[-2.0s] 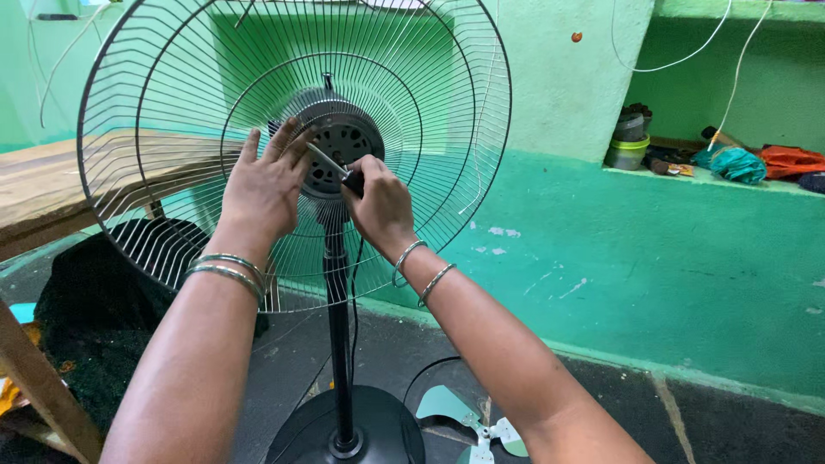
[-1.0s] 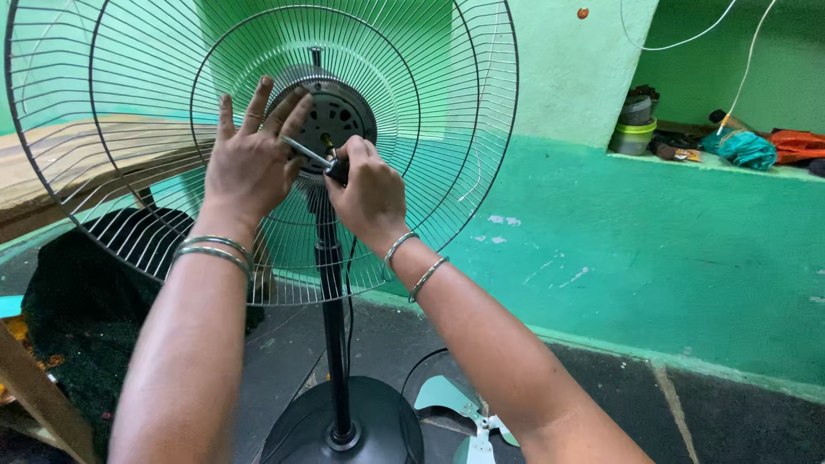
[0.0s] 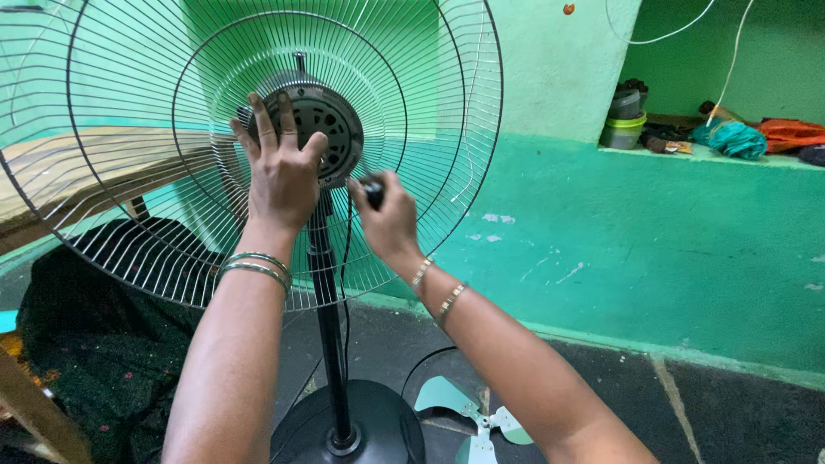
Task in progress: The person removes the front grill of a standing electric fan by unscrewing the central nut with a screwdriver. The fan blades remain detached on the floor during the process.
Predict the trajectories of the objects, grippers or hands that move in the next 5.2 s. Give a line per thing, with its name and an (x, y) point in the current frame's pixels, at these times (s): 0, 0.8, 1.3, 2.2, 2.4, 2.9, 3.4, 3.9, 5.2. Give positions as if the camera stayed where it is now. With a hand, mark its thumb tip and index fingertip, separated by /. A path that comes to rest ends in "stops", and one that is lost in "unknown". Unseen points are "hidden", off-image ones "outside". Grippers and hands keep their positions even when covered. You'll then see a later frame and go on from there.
black-handled screwdriver: (369, 186) (348, 143) (313, 116) (377, 167) (377, 167) (372, 162) (377, 164) (381, 165) (350, 148)
right hand: (348, 183)/(364, 182) (369, 172)/(358, 118) (339, 146)/(332, 87) (376, 171)/(379, 178) (374, 171)/(378, 183) (379, 173)/(385, 160) (378, 173)/(388, 157) (386, 176)/(390, 158) (373, 150)/(367, 133)

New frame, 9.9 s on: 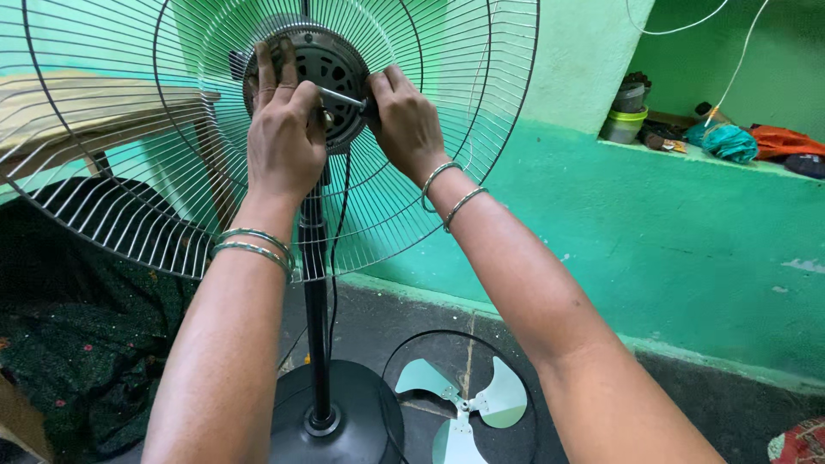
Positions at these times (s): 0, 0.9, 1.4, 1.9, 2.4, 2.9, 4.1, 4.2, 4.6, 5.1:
black-handled screwdriver: (357, 104) (380, 102) (364, 100) stops
left hand: (312, 112)/(315, 103) (320, 99)/(322, 91) (318, 98)/(315, 91) (321, 95)/(324, 96) (317, 95)/(325, 95) (315, 103)/(324, 99) (321, 103)/(327, 102) stops

